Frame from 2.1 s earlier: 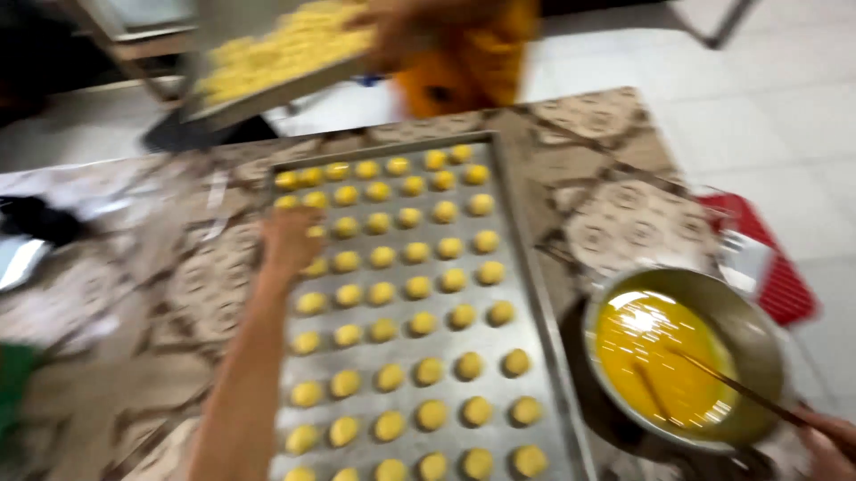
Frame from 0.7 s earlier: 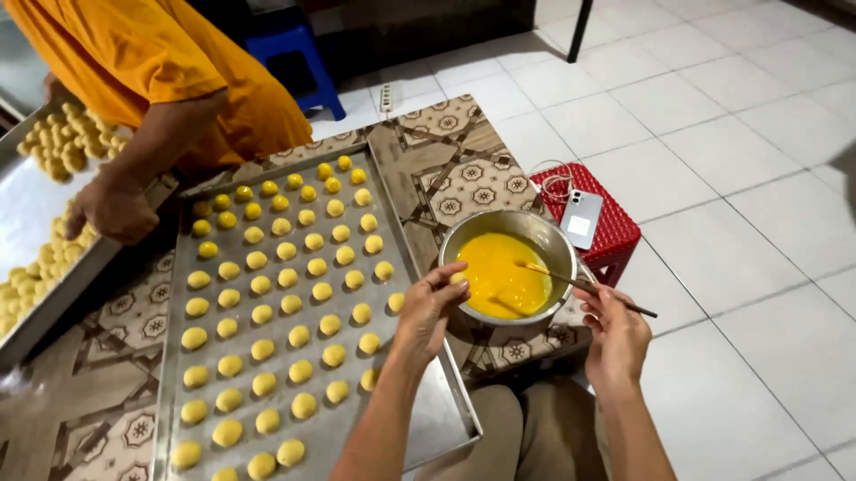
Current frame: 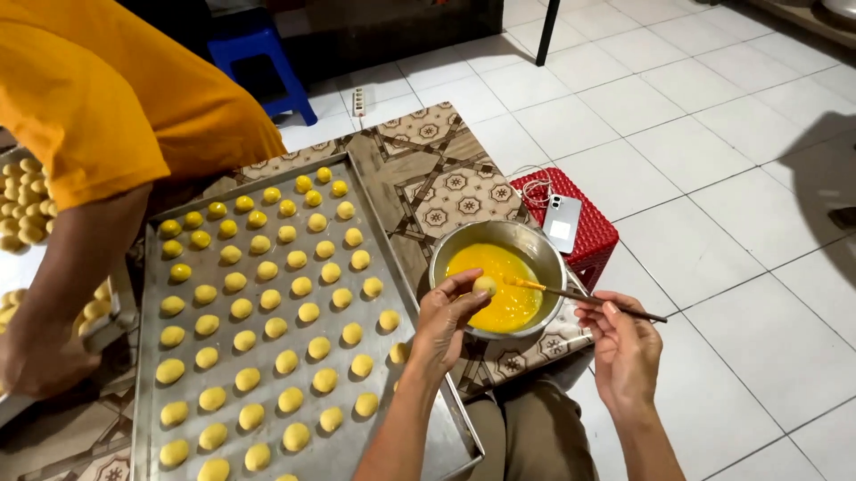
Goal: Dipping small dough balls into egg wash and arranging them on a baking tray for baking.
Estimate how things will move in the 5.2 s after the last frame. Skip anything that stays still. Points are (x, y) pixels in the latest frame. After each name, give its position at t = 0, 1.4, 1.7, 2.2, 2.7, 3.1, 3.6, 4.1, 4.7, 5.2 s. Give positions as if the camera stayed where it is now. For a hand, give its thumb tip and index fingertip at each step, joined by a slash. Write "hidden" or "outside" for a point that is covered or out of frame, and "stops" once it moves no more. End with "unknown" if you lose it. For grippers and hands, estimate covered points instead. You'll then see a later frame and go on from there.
thin wooden-handled brush: (586, 299) (589, 296) (576, 300) (582, 295) (574, 287) (575, 286) (573, 283) (566, 315) (542, 307) (509, 318)
small yellow dough ball: (484, 286) (481, 288) (480, 287) (481, 291) (484, 295) (482, 295) (479, 293) (468, 291) (437, 299) (398, 334)
left hand: (487, 295)/(480, 273) (484, 295)/(475, 268) (480, 291)/(472, 267) (481, 294)/(474, 268) (482, 303)/(474, 266) (480, 303)/(470, 264) (477, 302)/(466, 266) (470, 299)/(457, 269) (441, 304)/(425, 278) (406, 346)/(388, 314)
right hand: (605, 307)/(595, 296) (604, 310)/(599, 299) (592, 314)/(583, 307) (596, 305)/(586, 298) (591, 289)/(579, 282) (591, 288)/(580, 283) (588, 285)/(578, 281) (579, 325)/(569, 315) (546, 312)/(543, 303) (502, 323)/(497, 319)

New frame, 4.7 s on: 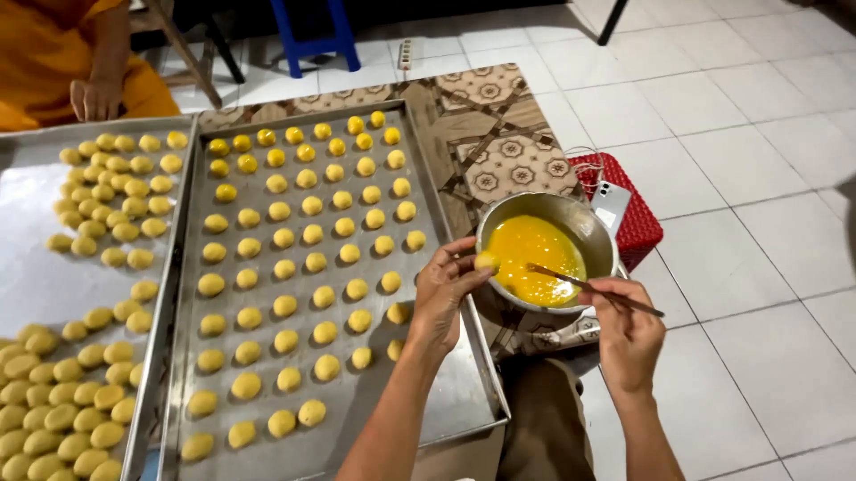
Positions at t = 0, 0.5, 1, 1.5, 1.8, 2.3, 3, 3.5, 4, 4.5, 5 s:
thin wooden-handled brush: (594, 290) (555, 295) (524, 309) (595, 303) (615, 306) (610, 307) (614, 309) (615, 308) (610, 316) (616, 317) (560, 288)
small yellow dough ball: (486, 263) (441, 291) (442, 295) (479, 284) (486, 280) (501, 272) (513, 269) (512, 268) (510, 267) (509, 268) (482, 271)
steel bowl of egg wash: (547, 251) (544, 251) (526, 269) stops
left hand: (491, 269)/(476, 241) (449, 304)/(432, 271) (449, 308)/(436, 275) (487, 292)/(481, 267) (493, 289)/(489, 264) (500, 275)/(492, 250) (513, 276)/(503, 243) (512, 276)/(503, 246) (508, 270)/(499, 244) (510, 275)/(499, 245) (484, 280)/(474, 249)
right hand: (597, 296)/(595, 286) (548, 299)/(542, 294) (523, 312)/(518, 312) (610, 307)/(607, 299) (637, 305)/(630, 305) (628, 318)/(620, 306) (626, 317)/(618, 306) (631, 319)/(623, 306) (626, 329)/(619, 316) (633, 328)/(625, 317) (560, 297)/(556, 285)

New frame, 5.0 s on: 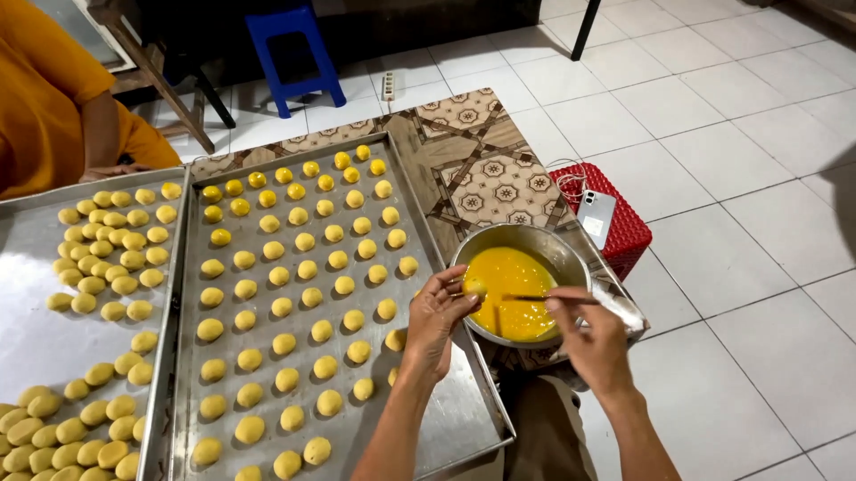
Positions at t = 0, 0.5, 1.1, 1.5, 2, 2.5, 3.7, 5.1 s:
thin wooden-handled brush: (551, 299) (593, 308) (612, 315) (605, 309) (627, 321) (614, 322) (627, 322) (638, 310)
small yellow dough ball: (473, 290) (491, 288) (505, 285) (513, 285) (516, 287) (512, 286) (513, 287) (515, 302)
left hand: (476, 299)/(464, 269) (497, 299)/(482, 271) (514, 299)/(499, 271) (521, 301)/(507, 271) (520, 296)/(510, 267) (517, 297)/(508, 265) (505, 281)/(500, 265) (514, 295)/(506, 266)
right hand: (552, 308)/(547, 296) (618, 314)/(605, 309) (631, 323)/(622, 317) (626, 315)/(622, 308) (650, 329)/(647, 321) (628, 330)/(626, 323) (645, 330)/(639, 322) (655, 323)/(642, 310)

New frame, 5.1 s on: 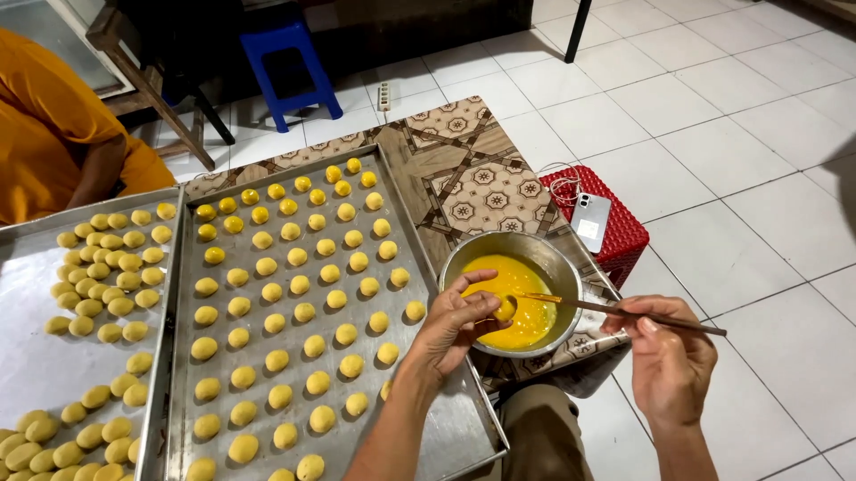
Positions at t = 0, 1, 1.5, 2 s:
thin wooden-handled brush: (625, 313) (616, 330) (612, 335) (631, 310)
right hand: (642, 326)/(629, 313) (626, 346)/(613, 331) (626, 351)/(610, 336) (660, 310)/(645, 307)

